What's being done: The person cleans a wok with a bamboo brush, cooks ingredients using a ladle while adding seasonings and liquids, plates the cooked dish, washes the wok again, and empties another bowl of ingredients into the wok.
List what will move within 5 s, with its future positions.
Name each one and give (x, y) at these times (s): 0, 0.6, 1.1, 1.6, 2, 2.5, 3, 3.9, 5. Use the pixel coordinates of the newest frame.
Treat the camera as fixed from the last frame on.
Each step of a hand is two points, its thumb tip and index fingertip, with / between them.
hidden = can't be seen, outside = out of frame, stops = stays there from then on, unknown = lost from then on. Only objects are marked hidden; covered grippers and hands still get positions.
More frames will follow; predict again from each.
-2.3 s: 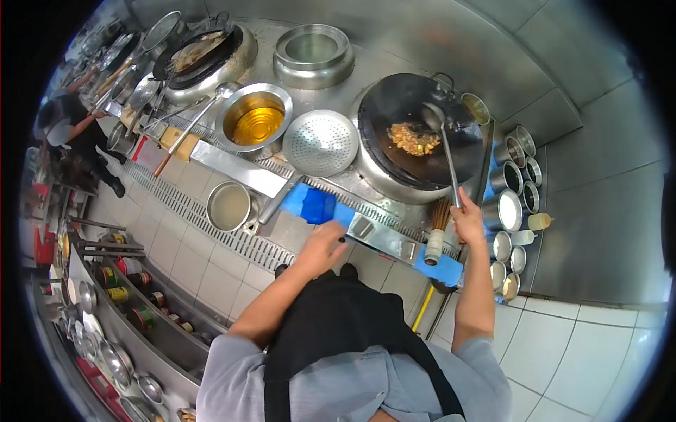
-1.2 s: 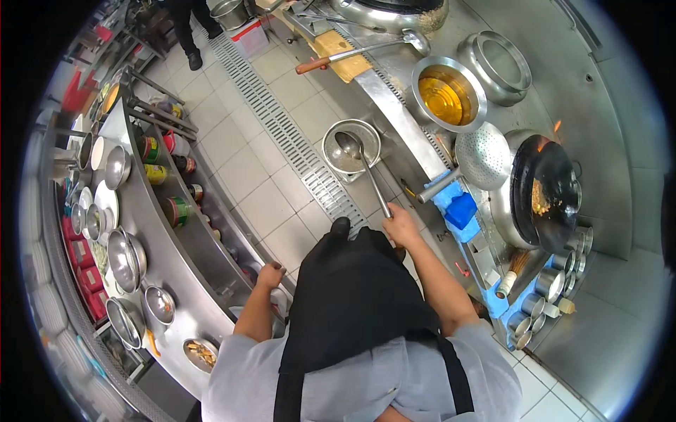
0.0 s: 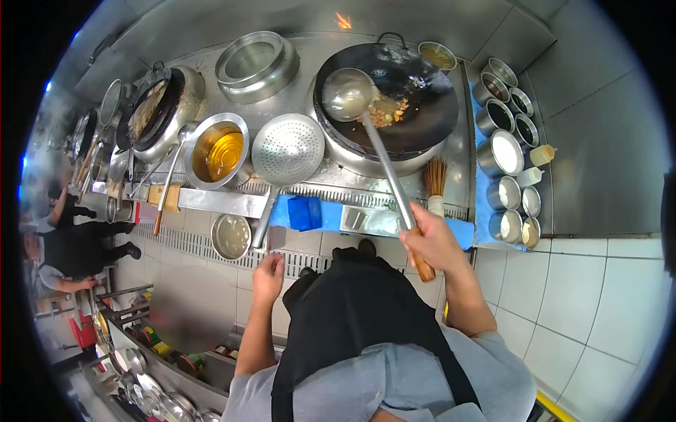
long steel ladle with wooden grip: (380, 154) (423, 117) (404, 139) (402, 122) (390, 114) (387, 112) (405, 119) (535, 274) (533, 295)
left hand: (282, 261)/(280, 259) (398, 168)/(392, 156) (390, 166)/(384, 164) (395, 159)/(382, 160) (392, 158)/(380, 159) (393, 159)/(381, 159) (395, 157)/(385, 156) (527, 231)/(537, 224) (527, 219)/(523, 221)
right hand: (401, 236)/(394, 206) (443, 176)/(442, 151) (443, 207)/(433, 172) (415, 189)/(424, 164) (410, 171)/(413, 142) (414, 172)/(413, 142) (434, 174)/(427, 142) (504, 327)/(504, 322) (504, 336)/(504, 331)

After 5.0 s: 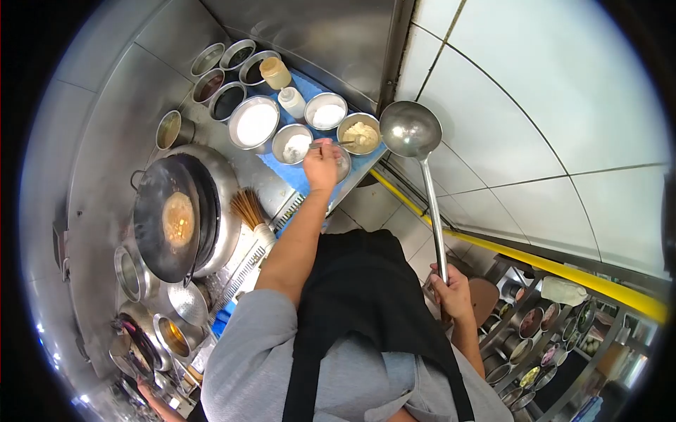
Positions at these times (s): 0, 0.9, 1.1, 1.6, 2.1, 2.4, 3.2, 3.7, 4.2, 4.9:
long steel ladle with wooden grip: (430, 192) (411, 195) (405, 195) (383, 195) (373, 186) (369, 184) (179, 212) (176, 238) (187, 243) (232, 126)
small metal seasoning spoon: (342, 143) (318, 177) (316, 181) (275, 156) (275, 162) (268, 155) (265, 216) hidden hidden hidden
left hand: (328, 141)/(332, 143) (303, 175)/(305, 176) (303, 176)/(309, 179) (259, 162)/(266, 160) (266, 162)/(272, 161) (251, 165)/(258, 162) (239, 261)/(229, 253) (187, 276)/(186, 279) (189, 271)/(189, 274) (264, 305)/(261, 303)
right hand: (432, 276)/(431, 267) (429, 281)/(428, 257) (427, 280)/(425, 255) (415, 278)/(409, 255) (406, 269)/(400, 245) (401, 263)/(395, 241) (217, 236)/(208, 220) (207, 263)/(202, 243) (235, 264)/(216, 244) (264, 165)/(258, 145)

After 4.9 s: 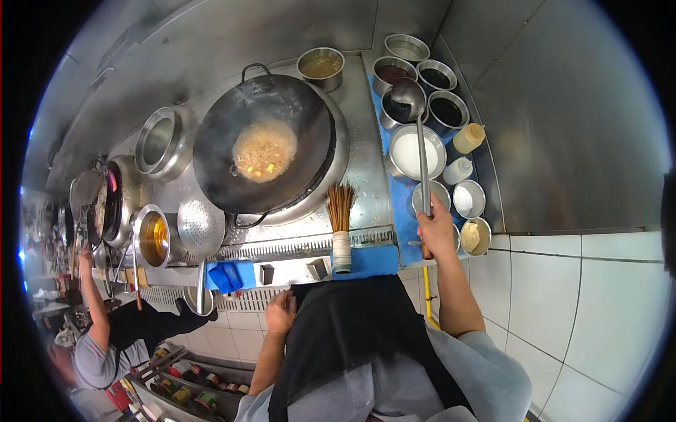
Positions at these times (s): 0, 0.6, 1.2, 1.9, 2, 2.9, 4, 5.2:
long steel ladle with wooden grip: (421, 153) (419, 152) (278, 194) (443, 157) (448, 155) (359, 158) (440, 112) (281, 176)
left hand: (293, 299)/(290, 295) (275, 322)/(274, 322) (261, 336)/(261, 336) (266, 317)/(265, 317) (267, 312)/(266, 312) (265, 323)/(264, 323) (276, 323)/(274, 323) (250, 266)/(244, 254)
right hand: (421, 213)/(425, 189) (410, 212)/(413, 194) (307, 238)/(305, 208) (425, 192)/(431, 180) (426, 191)/(433, 179) (368, 233)/(377, 202) (431, 144)/(436, 133) (322, 225)/(318, 197)

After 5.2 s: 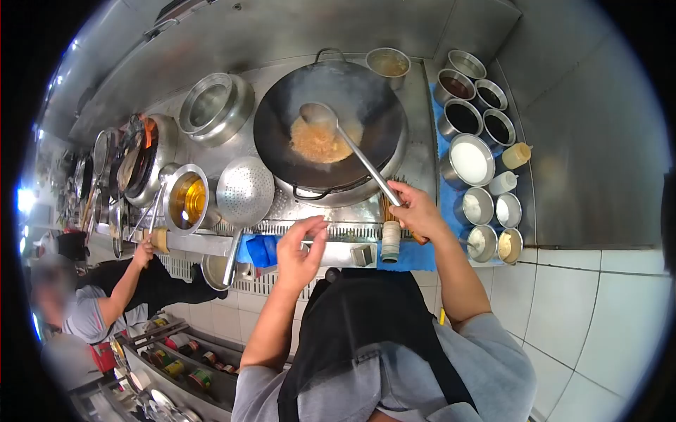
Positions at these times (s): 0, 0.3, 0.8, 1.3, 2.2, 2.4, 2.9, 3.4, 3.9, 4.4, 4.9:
long steel ladle with wooden grip: (359, 154) (376, 152) (371, 158) (384, 140) (358, 149) (388, 167) (366, 172) (357, 177) (379, 184) (393, 167) (379, 142)
yellow-topped squeeze bottle of dark sauce: (514, 157) (514, 157) (519, 155) (509, 149) (516, 140) (520, 69) (295, 143) (252, 143) (466, 104) (512, 150) (511, 149)
left hand: (324, 232)/(321, 219) (451, 186)/(455, 160) (525, 173)/(529, 140) (513, 161)/(519, 141) (524, 134)/(527, 116) (538, 72)/(524, 40) (286, 159)/(281, 141) (247, 156)/(243, 144) (493, 126)/(482, 97) (519, 160)/(514, 136) (364, 183)/(355, 171)
right hand: (393, 207)/(390, 181) (403, 195)/(401, 179) (399, 190)/(403, 208) (405, 201)/(403, 173) (399, 216)/(396, 198) (401, 201)/(398, 176) (387, 243)/(387, 212) (374, 244)/(379, 213) (411, 232)/(403, 206) (422, 228)/(417, 207) (418, 195)/(410, 170)

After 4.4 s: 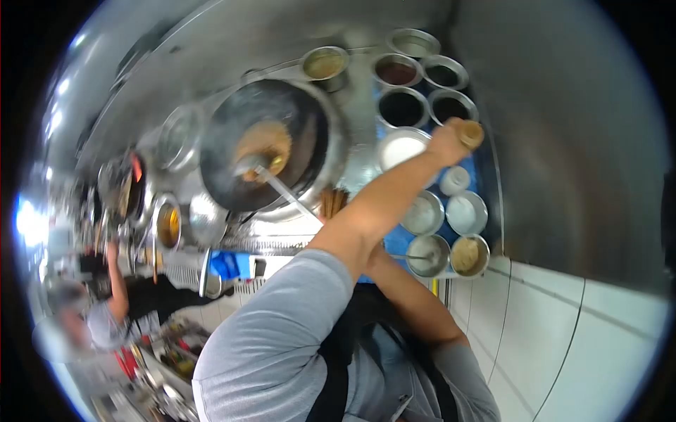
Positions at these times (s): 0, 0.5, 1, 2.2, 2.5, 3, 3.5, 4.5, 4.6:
long steel ladle with wooden grip: (285, 192) (276, 167) (250, 205) (401, 192) (449, 181) (452, 193) (302, 203) (250, 197) (259, 184)
left hand: (470, 151)/(462, 120) (257, 213)/(247, 203) (243, 231)/(239, 231) (370, 205)/(364, 183) (402, 176)/(395, 160) (397, 159)/(395, 154) (257, 135)/(260, 131) (221, 268)/(212, 264) (223, 267)/(218, 265)
right hand: (323, 252)/(320, 229) (319, 216)/(315, 189) (301, 244)/(285, 217) (395, 290)/(396, 269) (439, 286)/(445, 264) (450, 296)/(458, 270) (330, 286)/(329, 258) (280, 256)/(283, 225) (289, 250)/(291, 219)

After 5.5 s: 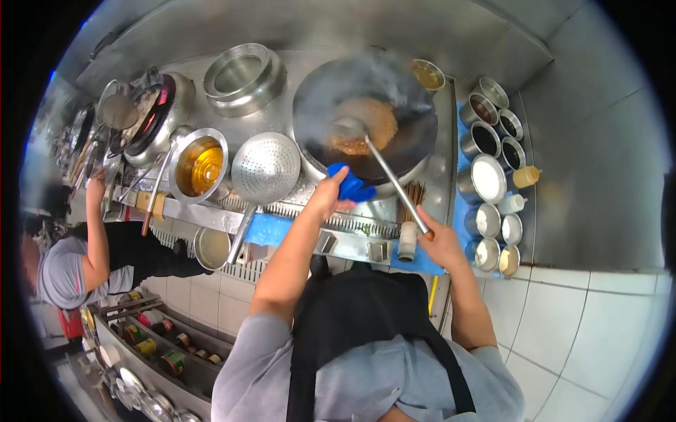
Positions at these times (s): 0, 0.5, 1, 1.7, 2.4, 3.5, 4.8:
long steel ladle with wooden grip: (386, 169) (391, 168) (383, 160) (489, 176) (517, 222) (392, 160) (391, 169)
folded dark blue cloth: (352, 185) (356, 189) (346, 246) (339, 241) stops
left hand: (342, 168)/(350, 177) (351, 177)/(353, 178) (348, 242)/(345, 224) (467, 203)/(468, 191) (484, 172)/(481, 170) (275, 251)/(275, 246) outside
right hand: (422, 232)/(419, 202) (407, 232)/(413, 204) (398, 221)/(405, 199) (484, 244)/(489, 219) (509, 289)/(517, 267) (426, 217)/(425, 191) (397, 216)/(407, 190)

